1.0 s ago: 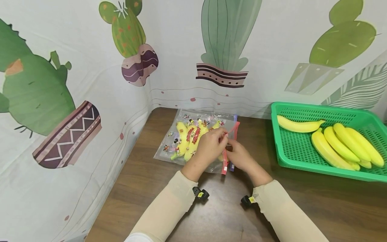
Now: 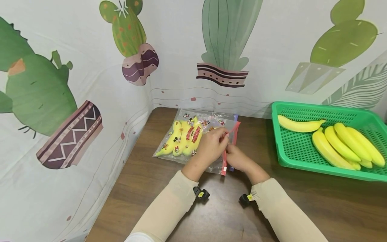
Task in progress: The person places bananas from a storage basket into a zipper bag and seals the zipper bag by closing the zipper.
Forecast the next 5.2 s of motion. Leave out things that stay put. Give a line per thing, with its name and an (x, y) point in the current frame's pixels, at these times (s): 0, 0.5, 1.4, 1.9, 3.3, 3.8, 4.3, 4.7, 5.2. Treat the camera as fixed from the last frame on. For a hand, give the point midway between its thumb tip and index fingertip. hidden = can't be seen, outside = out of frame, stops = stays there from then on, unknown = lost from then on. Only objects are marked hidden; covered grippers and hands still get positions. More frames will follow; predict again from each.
right hand: (219, 149) (223, 147) (232, 144) (239, 139) (266, 125) (274, 122) (282, 122) (287, 122) (288, 122)

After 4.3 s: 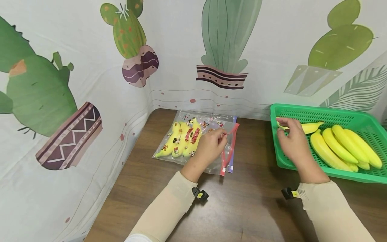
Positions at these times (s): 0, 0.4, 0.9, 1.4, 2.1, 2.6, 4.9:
right hand: (281, 123) (285, 123) (286, 123) (287, 124) (287, 126) (286, 126) (281, 135)

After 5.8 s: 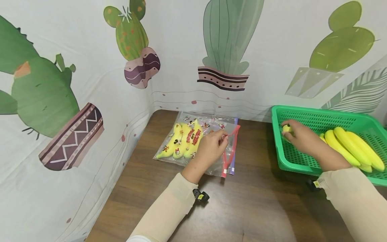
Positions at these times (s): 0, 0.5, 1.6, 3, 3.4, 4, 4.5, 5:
yellow banana: (293, 132) (291, 131) (295, 125) (277, 126) (266, 133) (251, 143) (239, 150) (235, 151)
right hand: (284, 129) (289, 126) (301, 120) (285, 128) (273, 136) (256, 146) (245, 156) (242, 161)

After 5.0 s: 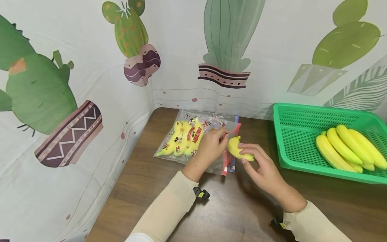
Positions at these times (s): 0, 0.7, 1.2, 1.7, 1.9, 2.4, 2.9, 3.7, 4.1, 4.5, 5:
yellow banana: (236, 149) (227, 152) (220, 145) (215, 140) (220, 138) stops
left hand: (230, 135) (230, 135) (230, 135) (230, 134) (230, 135) (234, 140) (229, 136) (218, 148) stops
right hand: (243, 159) (235, 159) (231, 159) (226, 162) (225, 164) (227, 167) (226, 162) (223, 149) (224, 149) (222, 150) (221, 151)

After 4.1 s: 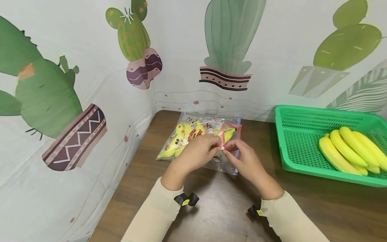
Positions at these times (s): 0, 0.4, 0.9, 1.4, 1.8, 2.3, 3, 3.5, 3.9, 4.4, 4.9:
left hand: (221, 150) (222, 151) (222, 152) (218, 152) (216, 151) (215, 150) (213, 150) (213, 150) (212, 148) (210, 147) (209, 146)

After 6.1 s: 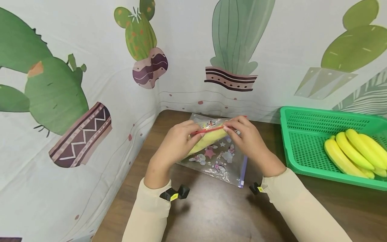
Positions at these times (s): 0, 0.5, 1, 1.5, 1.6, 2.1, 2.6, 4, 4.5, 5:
right hand: (226, 128) (227, 126) (228, 127) (229, 126) (230, 126) (233, 125) (235, 124) (240, 124) stops

